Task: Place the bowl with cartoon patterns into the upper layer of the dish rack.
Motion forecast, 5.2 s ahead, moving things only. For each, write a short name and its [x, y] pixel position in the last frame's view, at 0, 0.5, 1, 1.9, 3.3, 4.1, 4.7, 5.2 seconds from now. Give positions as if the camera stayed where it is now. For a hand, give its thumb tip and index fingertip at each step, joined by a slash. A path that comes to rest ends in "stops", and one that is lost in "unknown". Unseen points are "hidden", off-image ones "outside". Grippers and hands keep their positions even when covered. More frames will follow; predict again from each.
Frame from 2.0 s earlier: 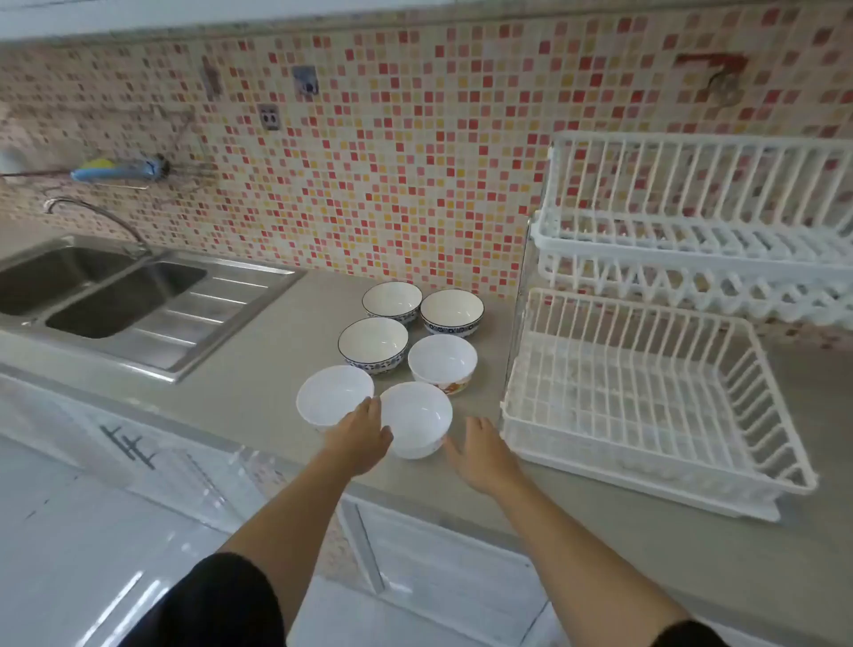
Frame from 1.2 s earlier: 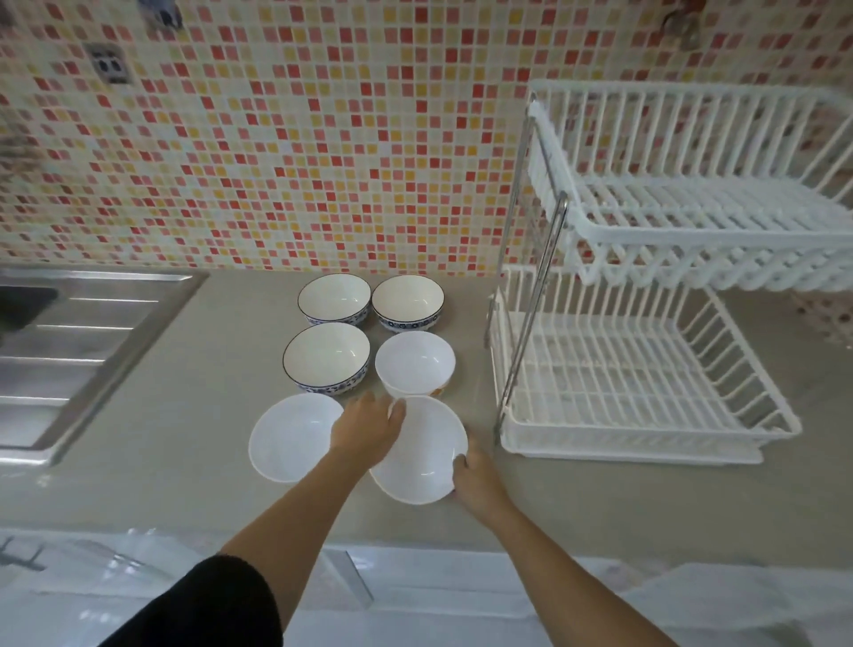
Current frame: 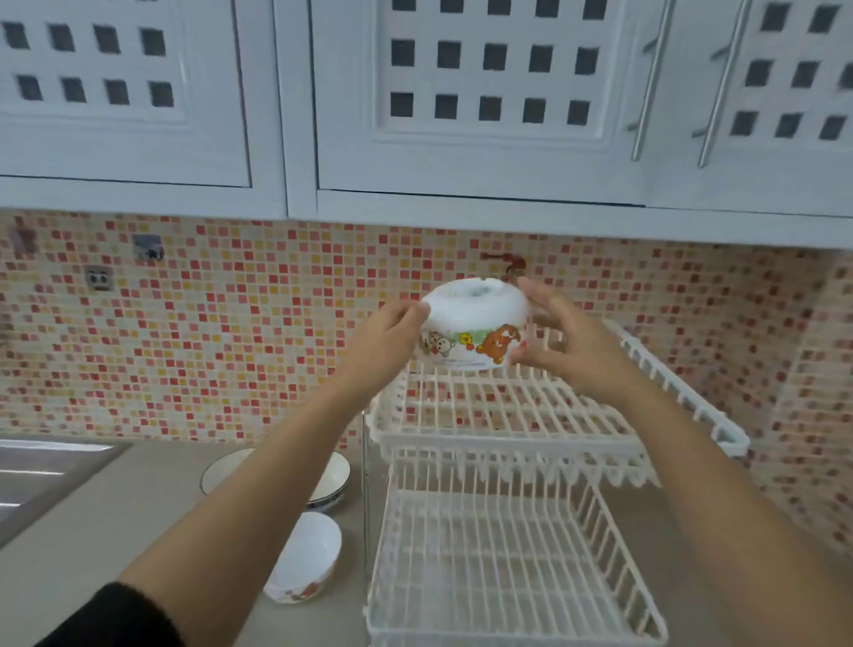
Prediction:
white bowl with bear and green cartoon print: [473, 324] [466, 383] [466, 383] [451, 390] [451, 390] [451, 390] hidden hidden
white bowl with cartoon bears: outside outside outside outside [317, 275] [484, 336] [470, 376] [455, 376]
left hand: [424, 300]/[433, 303] [453, 352]/[436, 364] [458, 352]/[431, 330] [86, 591]/[70, 593] [236, 278]/[276, 298] [474, 312]/[448, 311] [466, 357]/[436, 346] [398, 289]/[372, 274]
right hand: [502, 353]/[512, 280] [487, 415]/[482, 353] [493, 403]/[495, 334] [168, 552]/[206, 518] [355, 318]/[405, 285] [489, 353]/[513, 312] [490, 394]/[496, 346] [438, 328]/[454, 289]

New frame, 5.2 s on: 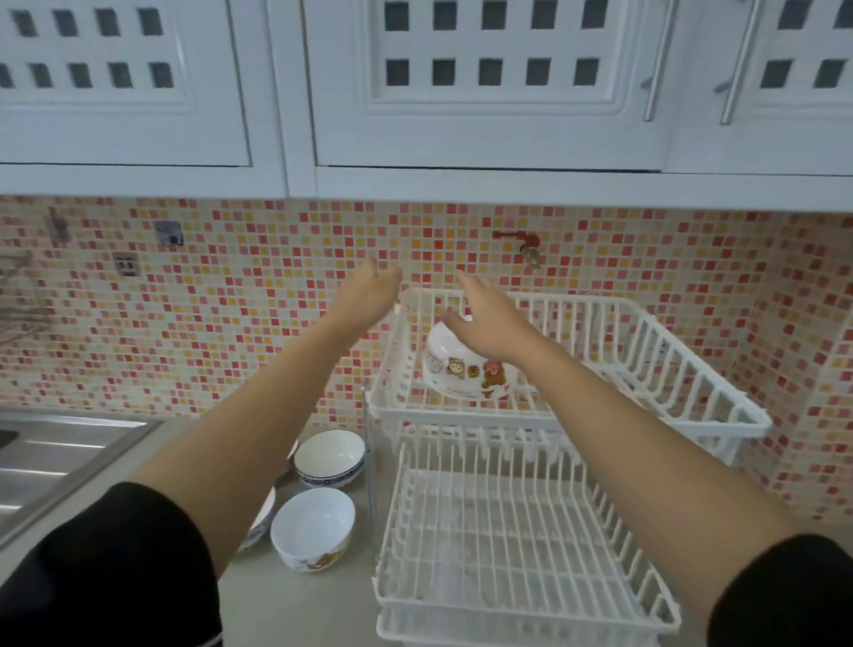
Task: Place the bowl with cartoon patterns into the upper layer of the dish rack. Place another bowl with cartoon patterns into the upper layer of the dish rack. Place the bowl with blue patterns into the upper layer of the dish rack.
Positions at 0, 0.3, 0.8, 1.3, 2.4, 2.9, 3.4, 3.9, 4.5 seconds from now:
white bowl with cartoon bears: [313, 528] [313, 528] [313, 528] [317, 535] [355, 255] [478, 346] [476, 362] [471, 360] [469, 356]
left hand: [396, 265]/[373, 252] [258, 321]/[250, 315] [257, 516]/[251, 523] [279, 553]/[273, 534] [288, 276]/[291, 232] [432, 305]/[459, 320] [439, 322]/[448, 340] [374, 306]/[367, 281] [151, 447]/[152, 424]
right hand: [438, 305]/[456, 265] [292, 343]/[320, 319] [321, 498]/[353, 482] [317, 575]/[343, 538] [357, 260]/[382, 241] [485, 393]/[512, 305] [490, 412]/[512, 327] [488, 361]/[506, 279] [217, 425]/[254, 390]

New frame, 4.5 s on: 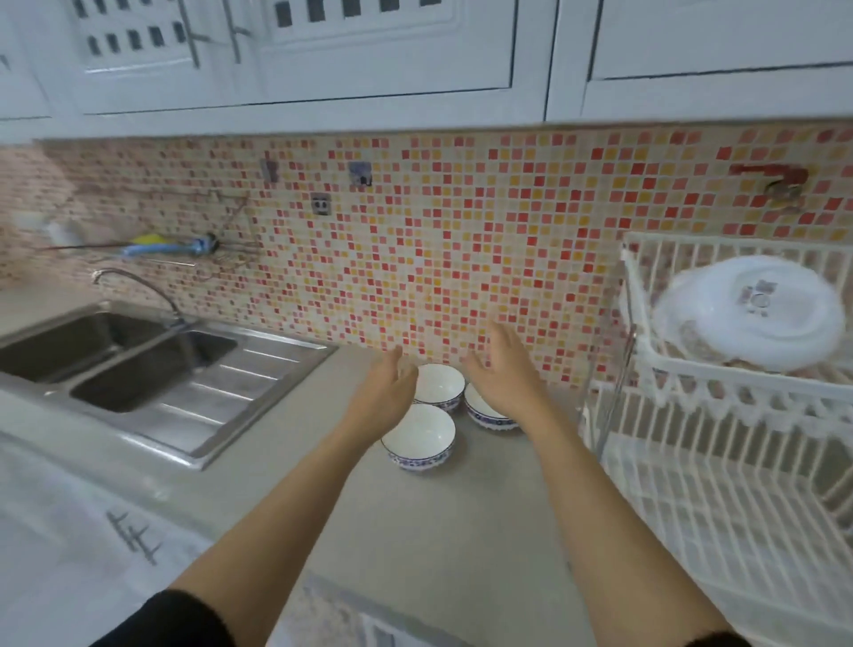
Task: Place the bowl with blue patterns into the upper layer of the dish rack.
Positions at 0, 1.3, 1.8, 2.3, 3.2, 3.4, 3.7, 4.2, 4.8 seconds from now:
bowl with blue floral pattern: [418, 436] [415, 437] [420, 357] [579, 198] outside outside outside outside outside
left hand: [406, 367]/[395, 347] [373, 443]/[375, 435] [384, 335]/[376, 320] [515, 171]/[522, 150] outside outside outside outside outside
right hand: [459, 355]/[481, 327] [452, 437]/[453, 434] [446, 339]/[462, 341] [680, 186]/[671, 148] outside outside outside outside outside

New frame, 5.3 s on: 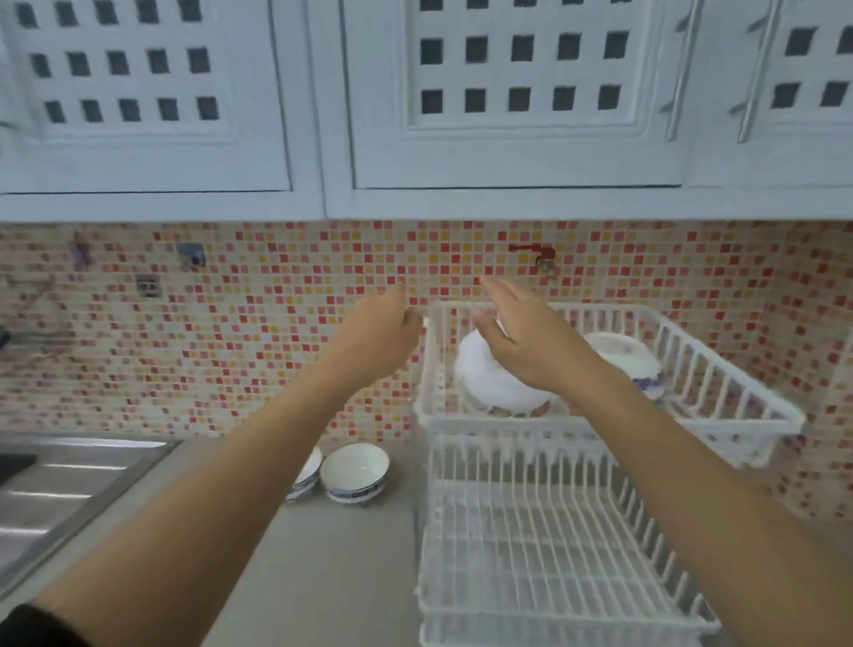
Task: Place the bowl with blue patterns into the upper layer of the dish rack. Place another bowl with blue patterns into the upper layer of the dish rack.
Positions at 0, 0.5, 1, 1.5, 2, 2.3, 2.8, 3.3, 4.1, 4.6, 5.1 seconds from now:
bowl with dark blue patterned band: [355, 472] [355, 472] [355, 472] [351, 469] [342, 500] [312, 501] [248, 459] [389, 341] [645, 329] [616, 353] [609, 363]
left hand: [419, 299]/[406, 276] [249, 452]/[243, 452] [280, 484]/[273, 504] [331, 483]/[323, 490] [301, 508]/[303, 503] [258, 515]/[272, 485] [162, 443]/[180, 451] [279, 336]/[357, 301] [659, 361]/[634, 284] [646, 378]/[610, 319] [629, 377]/[595, 320]
right hand: [472, 308]/[479, 270] [315, 436]/[337, 410] [357, 469]/[380, 466] [366, 480]/[379, 491] [364, 521]/[367, 518] [336, 526]/[346, 515] [298, 464]/[307, 465] [439, 403]/[482, 298] [693, 375]/[671, 281] [664, 385]/[628, 311] [663, 394]/[621, 325]

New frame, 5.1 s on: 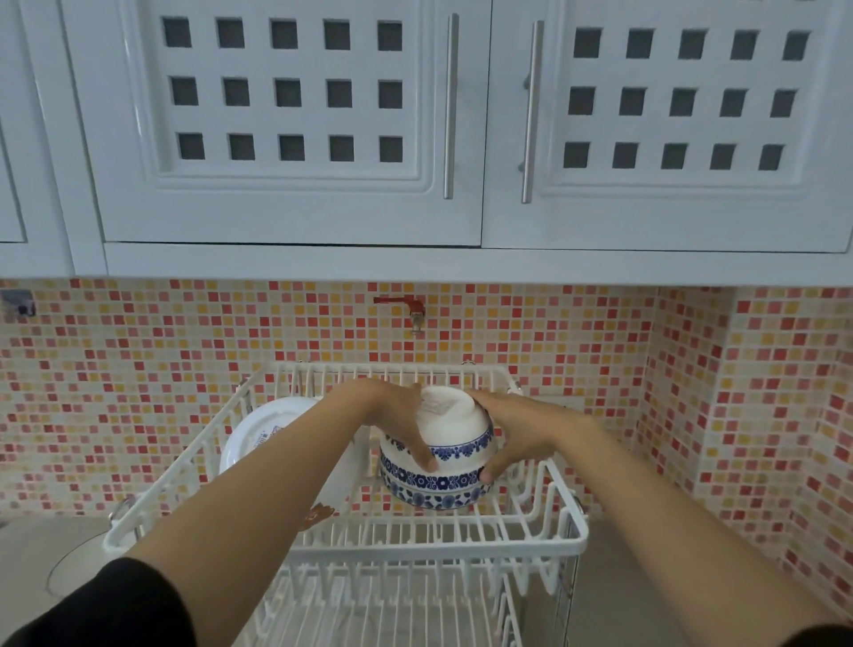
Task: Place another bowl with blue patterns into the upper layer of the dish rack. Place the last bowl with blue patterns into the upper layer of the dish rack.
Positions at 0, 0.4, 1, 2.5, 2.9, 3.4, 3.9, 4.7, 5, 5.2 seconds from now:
bowl with blue floral pattern: [77, 567] [77, 567] [77, 567] [102, 561] [74, 563] outside outside [365, 421] [430, 438] [442, 442]
left hand: [437, 463]/[428, 387] [416, 399]/[414, 356] outside/[7, 418] [60, 590]/[46, 566] [2, 589]/[18, 576] outside outside [325, 406]/[349, 355] [393, 391]/[406, 362] [408, 409]/[418, 381]
right hand: [479, 483]/[450, 394] [470, 427]/[456, 362] [16, 432]/[86, 380] [134, 572]/[158, 560] [115, 574]/[138, 552] outside outside [374, 505]/[444, 338] [438, 517]/[479, 363] [450, 521]/[483, 370]

